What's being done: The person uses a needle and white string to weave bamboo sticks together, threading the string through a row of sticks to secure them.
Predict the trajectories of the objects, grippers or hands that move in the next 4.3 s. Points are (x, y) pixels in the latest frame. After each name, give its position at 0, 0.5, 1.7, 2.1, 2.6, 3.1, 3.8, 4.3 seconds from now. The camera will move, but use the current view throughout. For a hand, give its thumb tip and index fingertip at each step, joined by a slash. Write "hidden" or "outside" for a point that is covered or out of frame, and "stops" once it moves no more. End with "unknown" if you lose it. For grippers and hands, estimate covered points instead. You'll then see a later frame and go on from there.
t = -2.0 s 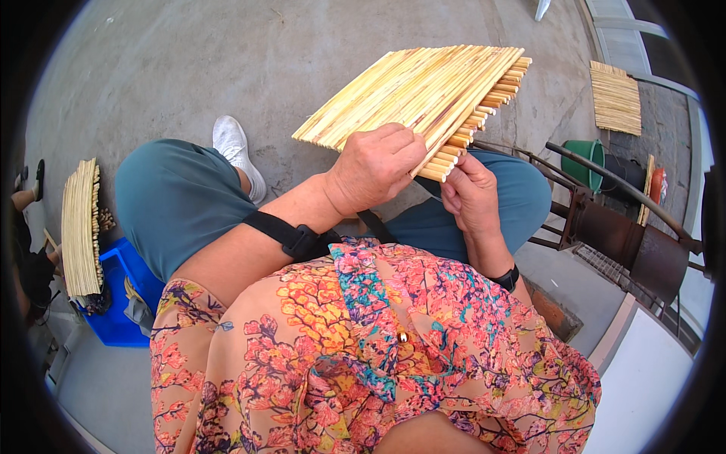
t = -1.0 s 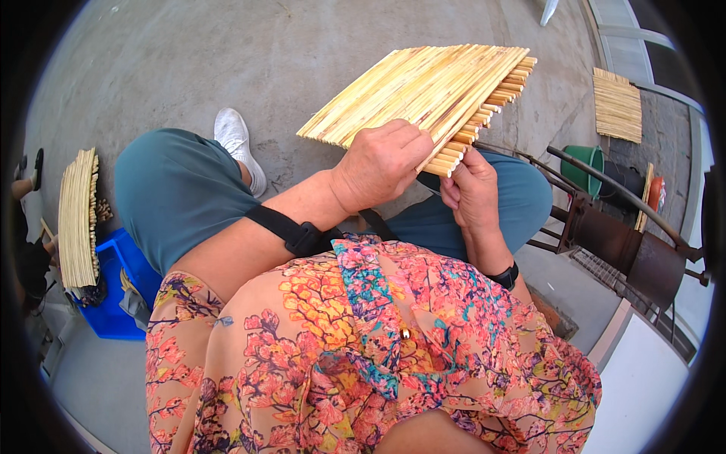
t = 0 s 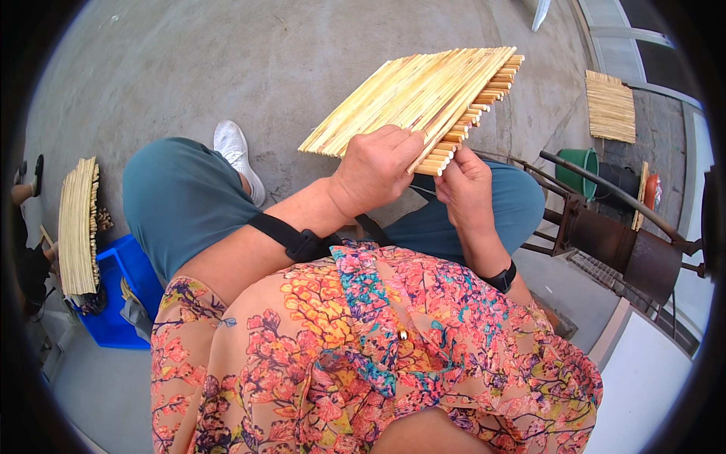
bamboo stick mat: (415, 100) (435, 70) (315, 97) (338, 109) (319, 126) (317, 124) (323, 127) (323, 129)
white string: hidden hidden (390, 74) (399, 140) (358, 146) (364, 112) hidden hidden
left hand: (404, 163)/(418, 136) (419, 152)/(413, 111) (337, 75)/(359, 10) (312, 111)/(319, 99) (330, 127)/(331, 95) (338, 111)/(345, 68) (378, 114)/(381, 79) (381, 120)/(380, 81)
right hand: (440, 154)/(437, 158) (438, 147)/(455, 110) (431, 88)/(422, 40) (385, 234)/(455, 85) (377, 155)/(400, 92) (382, 117)/(383, 86) (400, 123)/(408, 80) (401, 122)/(408, 77)

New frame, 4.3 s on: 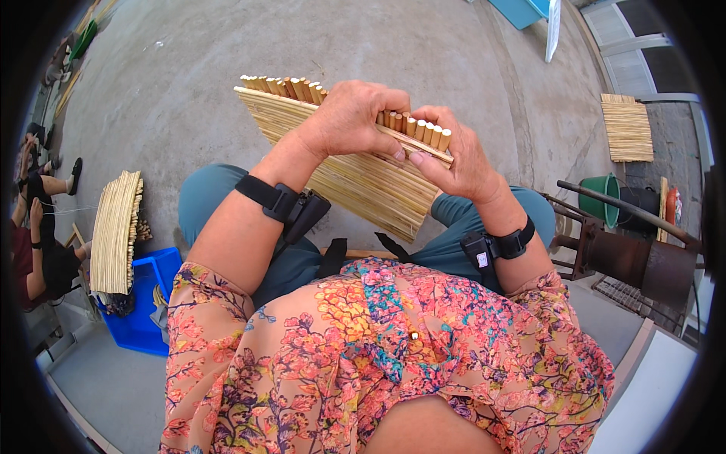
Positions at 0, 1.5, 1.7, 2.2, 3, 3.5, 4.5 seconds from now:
bamboo stick mat: (352, 161) (353, 156) (344, 142) (343, 140) (350, 136) (356, 109) (343, 111)
metal needle: hidden hidden hidden hidden (426, 154) (473, 143) (549, 217)
white string: hidden (402, 155) (386, 119) (384, 109) (407, 126) (427, 107) (463, 140)
left hand: (400, 154)/(397, 121) (402, 144)/(397, 103) (388, 110)/(380, 82) (382, 105)/(383, 82) (389, 104)/(380, 80) (376, 62)/(356, 50) (350, 56)/(338, 47)
right hand: (415, 154)/(419, 115) (419, 158)/(436, 87) (439, 129)/(458, 88) (399, 128)/(394, 117) (429, 152)/(430, 152) (495, 137)/(493, 136) (560, 221)/(560, 214)

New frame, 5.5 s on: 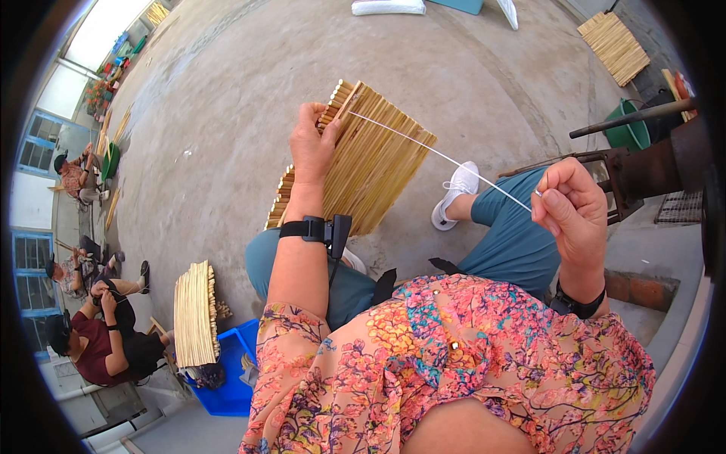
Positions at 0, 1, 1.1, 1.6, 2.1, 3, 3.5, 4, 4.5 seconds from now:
bamboo stick mat: (354, 161) (358, 162) (359, 163) (354, 163) (355, 164) (355, 166) (355, 166) (389, 205) (418, 225)
metal needle: (538, 193) (593, 257) (549, 214) (400, 116) (374, 122) (377, 123) (379, 124) (447, 192) (449, 192)
white string: (445, 155) (460, 167) (456, 162) (384, 147) (382, 145) (385, 149) (396, 157) (442, 206) (444, 208)
left hand: (334, 121)/(322, 104) (342, 118)/(333, 106) stops
right hand: (547, 189)/(546, 185) (578, 245)/(576, 244) (563, 191)/(561, 182) (401, 119)/(399, 124) (382, 128)/(383, 136) (385, 130)/(385, 138) (387, 128)/(386, 136) (452, 200)/(446, 203) (477, 266)/(465, 262)

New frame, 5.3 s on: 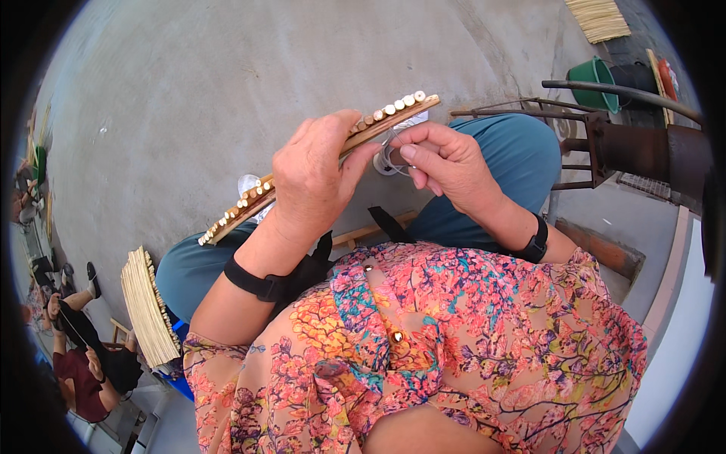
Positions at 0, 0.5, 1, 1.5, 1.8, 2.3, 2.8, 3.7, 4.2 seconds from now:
bamboo stick mat: (323, 167) (308, 134) (295, 117) (295, 118) (294, 119) (291, 121) (293, 122) (354, 181) (363, 189)
metal needle: (392, 138) (359, 87) (328, 64) (323, 64) (322, 66) (321, 68) (323, 69) hidden hidden
white string: (388, 161) (357, 122) (349, 99) (339, 92) (338, 93) (335, 95) hidden hidden hidden
left hand: (367, 142)/(359, 119) (334, 86)/(323, 71) (299, 64)/(288, 50) (299, 64)/(289, 50) (296, 65)/(286, 51) (292, 69)/(283, 53) (295, 72)/(288, 55) (390, 205)/(396, 185) (404, 228)/(410, 204)
right hand: (406, 150)/(393, 148) (369, 96)/(364, 100) (343, 72)/(341, 79) (334, 70)/(331, 79) (333, 72)/(333, 80) (330, 74)/(331, 82) (334, 74)/(330, 82) (426, 211)/(416, 208) (433, 221)/(422, 215)

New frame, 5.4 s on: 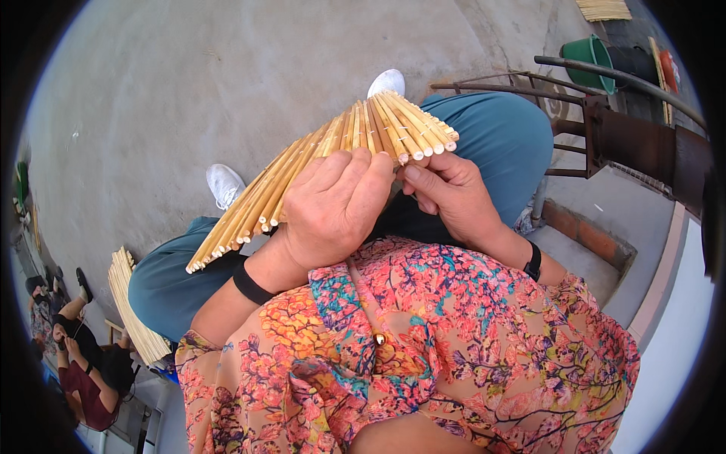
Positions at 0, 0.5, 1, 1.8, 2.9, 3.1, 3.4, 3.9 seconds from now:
bamboo stick mat: (331, 162) (296, 144) (288, 136) (278, 121) (280, 117) (290, 105) (289, 104) (283, 107)
metal needle: hidden hidden hidden (348, 78) (345, 75) (344, 100) (379, 45) (330, 62)
white string: hidden (367, 143) (363, 138) (362, 134) (363, 128) (331, 108) (353, 101) (332, 106)
left hand: (381, 177)/(384, 154) (356, 104)/(348, 90) (349, 96)/(340, 83) (336, 75)/(323, 61) (340, 72)/(327, 59) (312, 53)/(297, 43) (308, 54)/(297, 39) (304, 57)/(297, 35)
right hand: (410, 168)/(398, 171) (370, 109)/(365, 115) (364, 99)/(365, 110) (354, 81)/(354, 89) (349, 77)/(353, 82) (360, 96)/(365, 102) (386, 54)/(387, 61) (342, 71)/(344, 77)

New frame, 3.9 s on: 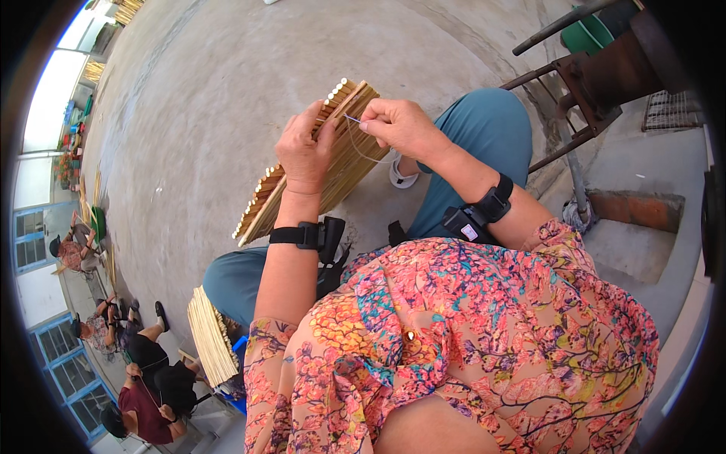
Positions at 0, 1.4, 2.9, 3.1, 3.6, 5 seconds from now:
bamboo stick mat: (324, 161) (318, 170) (359, 208) stops
left hand: (332, 119)/(321, 103) (336, 134)/(329, 116) (401, 229)/(400, 207) (407, 235)/(406, 215) (405, 231)/(404, 210) (409, 227)/(411, 207)
right hand: (364, 124)/(368, 129) (363, 131)/(363, 136) (445, 215)/(437, 215) (448, 220)/(438, 218) (447, 212)/(437, 206) (445, 215)/(438, 212)

